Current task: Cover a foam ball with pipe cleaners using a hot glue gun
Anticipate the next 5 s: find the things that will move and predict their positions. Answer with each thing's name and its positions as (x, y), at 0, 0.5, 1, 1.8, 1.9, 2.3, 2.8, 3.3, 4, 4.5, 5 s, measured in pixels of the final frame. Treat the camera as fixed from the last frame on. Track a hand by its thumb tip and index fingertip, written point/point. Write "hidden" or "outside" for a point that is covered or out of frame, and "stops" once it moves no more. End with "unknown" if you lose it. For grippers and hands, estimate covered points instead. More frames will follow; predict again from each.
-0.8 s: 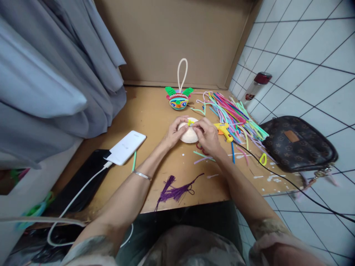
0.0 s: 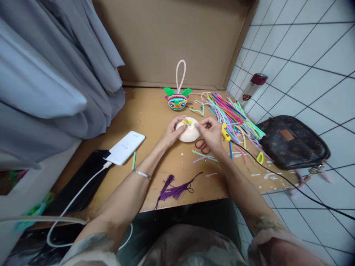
right hand: (195, 124)/(199, 127) (191, 129)/(197, 121) (193, 129)/(198, 119) (193, 131)/(198, 121) (193, 131)/(199, 121) (191, 130)/(196, 121) (192, 130)/(197, 122) (192, 130)/(197, 122) (193, 129)/(197, 123) (195, 128)/(199, 121) (193, 131)/(198, 122)

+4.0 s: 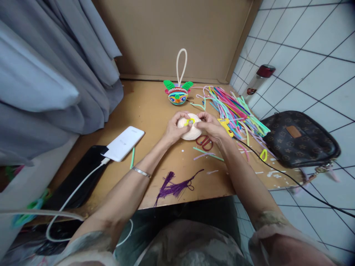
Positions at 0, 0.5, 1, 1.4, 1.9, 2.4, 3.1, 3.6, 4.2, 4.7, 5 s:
left hand: (193, 125)/(187, 121) (193, 125)/(188, 121) (191, 125)/(188, 120) (190, 127)/(188, 121) (189, 126)/(188, 120) (189, 125)/(189, 120) (189, 125)/(187, 121) (189, 125)/(188, 121) (183, 123)/(185, 118) stops

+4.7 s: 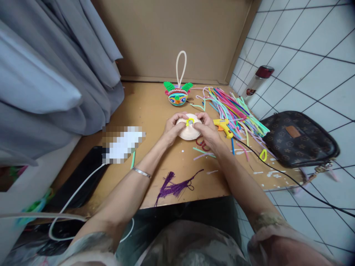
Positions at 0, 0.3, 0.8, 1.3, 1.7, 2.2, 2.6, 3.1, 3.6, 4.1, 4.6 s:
yellow pipe cleaner: (189, 121) (187, 120) (188, 120) (188, 121) (198, 117) (187, 119) (182, 117) (183, 117) (177, 115) (180, 116) (181, 116)
yellow hot glue gun: (223, 126) (223, 126) (223, 126) (223, 126) (223, 126) (223, 126) (218, 124) (220, 123) (212, 102) (207, 108) (207, 108)
right hand: (193, 126)/(198, 118) (194, 122)/(198, 118) (193, 125)/(198, 118) (187, 126)/(189, 116) (191, 118)/(190, 119) (191, 124)/(192, 118) (224, 118)/(222, 125) (219, 126)/(226, 127) (212, 110)/(219, 104) (209, 116)/(213, 110) (210, 116)/(213, 111)

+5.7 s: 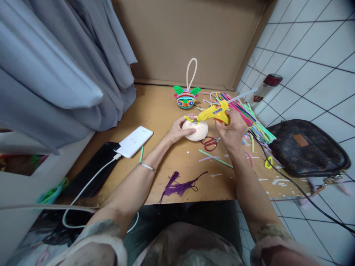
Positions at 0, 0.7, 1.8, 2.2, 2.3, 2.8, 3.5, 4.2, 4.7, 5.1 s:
yellow pipe cleaner: (190, 119) (196, 119) (210, 120) (209, 120) stops
yellow hot glue gun: (214, 112) (226, 126) (233, 131) stops
left hand: (196, 132)/(195, 120) (201, 138)/(195, 120) (201, 140)/(200, 122) (202, 141)/(200, 123) (201, 140)/(200, 123) (196, 127)/(198, 125) stops
right hand: (217, 121)/(221, 115) (223, 128)/(229, 129) (206, 119)/(207, 125) (206, 121)/(209, 126) (206, 121)/(209, 126) (204, 123)/(206, 127) stops

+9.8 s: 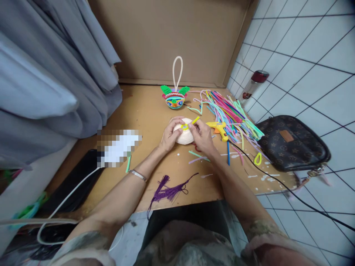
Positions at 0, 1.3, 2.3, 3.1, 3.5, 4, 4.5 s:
right hand: (188, 124)/(192, 130) (197, 125)/(193, 129) (195, 122)/(196, 130) (196, 123)/(197, 130) (195, 123)/(197, 130) (195, 121)/(197, 129) (205, 118)/(202, 124)

